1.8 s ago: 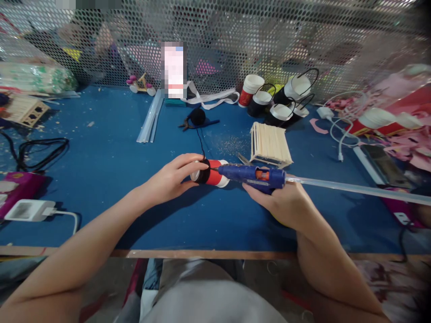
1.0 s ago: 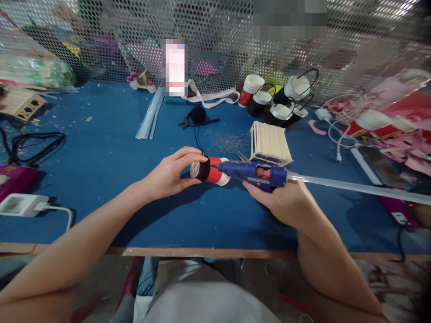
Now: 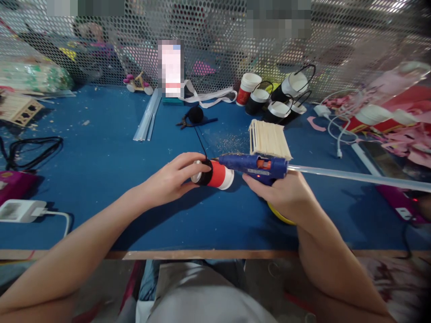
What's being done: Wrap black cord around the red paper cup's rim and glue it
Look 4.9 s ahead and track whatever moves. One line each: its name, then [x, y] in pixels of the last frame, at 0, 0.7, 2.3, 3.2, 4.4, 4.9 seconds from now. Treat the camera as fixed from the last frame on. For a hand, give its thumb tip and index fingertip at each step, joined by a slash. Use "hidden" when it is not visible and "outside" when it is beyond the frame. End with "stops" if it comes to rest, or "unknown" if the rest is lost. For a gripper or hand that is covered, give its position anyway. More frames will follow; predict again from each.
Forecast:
red paper cup with black cord wrapping: [213, 175] [214, 175] [213, 174] [213, 174] [220, 188] [224, 192]
blue hot glue gun: [257, 169] [256, 168] [260, 166] [274, 129] [275, 142] [275, 142]
black cord: [201, 143] [201, 143] [201, 143] [201, 143] [221, 145] [213, 150]
left hand: [198, 181]/[209, 171] [199, 183]/[208, 168] [199, 181]/[208, 168] [201, 185]/[206, 163] [206, 197]/[211, 171] [209, 201]/[216, 180]

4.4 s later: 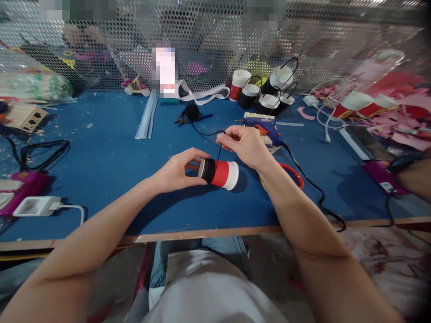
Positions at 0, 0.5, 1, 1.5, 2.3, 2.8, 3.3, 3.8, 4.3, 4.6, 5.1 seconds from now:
red paper cup with black cord wrapping: [219, 173] [222, 176] [223, 172] [221, 171] [217, 168] [219, 172] [220, 174] [216, 170] [213, 166] [212, 162] [212, 161]
blue hot glue gun: [264, 127] [264, 127] [264, 127] [264, 127] [264, 127] [264, 127] [264, 127] [264, 125] [267, 111] [255, 131] [255, 154]
black cord: [217, 134] [210, 140] [206, 142] [205, 142] [207, 139] [211, 135] [202, 135] stops
left hand: [206, 183]/[210, 159] [210, 185]/[215, 165] [209, 181]/[218, 170] [206, 178]/[214, 155] [208, 176]/[208, 156] [210, 180]/[211, 157] [210, 183]/[215, 162] [206, 178]/[211, 159] [203, 175]/[209, 156] [200, 170]/[207, 158] [200, 167]/[207, 157]
right hand: [215, 136]/[222, 144] [209, 145]/[218, 153] [210, 149]/[220, 157] [211, 147]/[221, 155] [210, 146]/[220, 152] [209, 143]/[219, 151] [227, 127]/[231, 136] [269, 136]/[275, 136] [260, 133]/[266, 129] [244, 149]/[244, 148] [243, 164]/[244, 172]

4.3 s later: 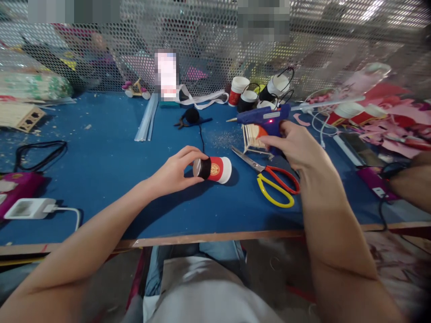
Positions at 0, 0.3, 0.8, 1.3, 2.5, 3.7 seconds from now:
blue hot glue gun: [265, 118] [254, 136] [253, 158] [254, 163] stops
right hand: [259, 138]/[264, 134] [243, 154]/[243, 153] [242, 169]/[243, 176] [244, 170]/[242, 178] [244, 169]/[251, 185] [249, 169]/[239, 176]

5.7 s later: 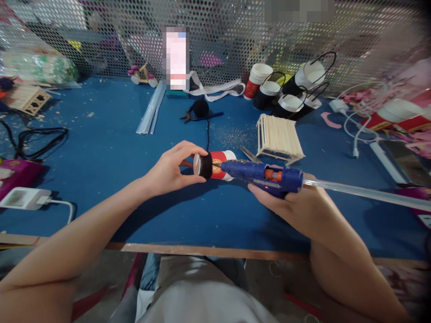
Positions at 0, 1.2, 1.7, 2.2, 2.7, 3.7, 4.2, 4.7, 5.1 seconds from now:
red paper cup with black cord wrapping: [214, 166] [216, 167] [220, 173] [224, 182] [223, 183] [230, 194] [228, 191] [230, 189] [227, 187]
blue hot glue gun: [267, 176] [304, 114] [288, 135] stops
black cord: [208, 135] [208, 135] [208, 135] [221, 139] [240, 128] [222, 142] stops
left hand: [205, 180]/[208, 156] [203, 177]/[210, 161] [203, 180]/[214, 169] [206, 187]/[220, 179] [211, 195]/[214, 168] [212, 200]/[223, 186] [216, 208]/[220, 171] [216, 197]/[217, 171] [213, 196]/[219, 172]
right hand: [259, 186]/[249, 188] [293, 126]/[297, 139] [255, 133]/[258, 145] [217, 154]/[215, 155] [239, 135]/[246, 146] [220, 156]/[229, 164] [218, 161]/[225, 168] [221, 158]/[229, 166] [221, 158]/[231, 167]

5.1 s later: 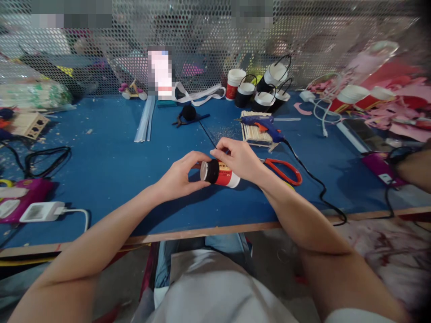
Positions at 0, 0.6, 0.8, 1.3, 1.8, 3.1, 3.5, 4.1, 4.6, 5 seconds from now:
red paper cup with black cord wrapping: [220, 173] [218, 171] [219, 173] [210, 158] [208, 151] stops
blue hot glue gun: [265, 126] [265, 126] [265, 126] [265, 121] hidden [246, 148] [245, 147] [245, 149] stops
black cord: [209, 137] [209, 135] [199, 135] [194, 128] stops
left hand: [210, 183]/[212, 163] [206, 180]/[215, 161] [205, 181]/[220, 162] [198, 168]/[204, 149] [199, 160]/[202, 144] [198, 160]/[204, 149] [199, 161]/[204, 146] stops
right hand: [211, 151]/[221, 157] [210, 146]/[217, 153] [199, 145]/[206, 150] [273, 113]/[267, 118] unknown

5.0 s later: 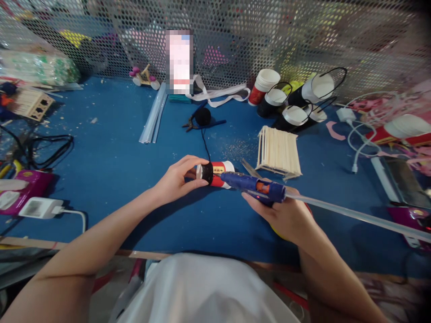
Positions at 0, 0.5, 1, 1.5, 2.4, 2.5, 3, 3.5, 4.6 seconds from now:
red paper cup with black cord wrapping: [215, 174] [216, 175] [219, 181] [219, 180] [216, 176] [216, 175] [215, 173] [220, 181] [223, 186]
blue hot glue gun: [258, 187] [260, 186] [261, 183] [264, 184] [260, 188] [260, 188] [259, 190] [264, 178] [287, 151]
left hand: [206, 183]/[210, 165] [206, 187]/[211, 168] [206, 190]/[214, 179] [205, 189]/[214, 182] [207, 188]/[211, 169] [207, 187]/[210, 168] [207, 184]/[207, 165] [207, 192]/[213, 173] [208, 194]/[217, 184]
right hand: [248, 195]/[251, 198] [248, 195]/[252, 197] [252, 191]/[248, 192] [252, 191]/[249, 193] [248, 195]/[254, 200] [248, 196]/[253, 199] [249, 196]/[250, 199] [251, 185]/[250, 185] [244, 155]/[241, 166]

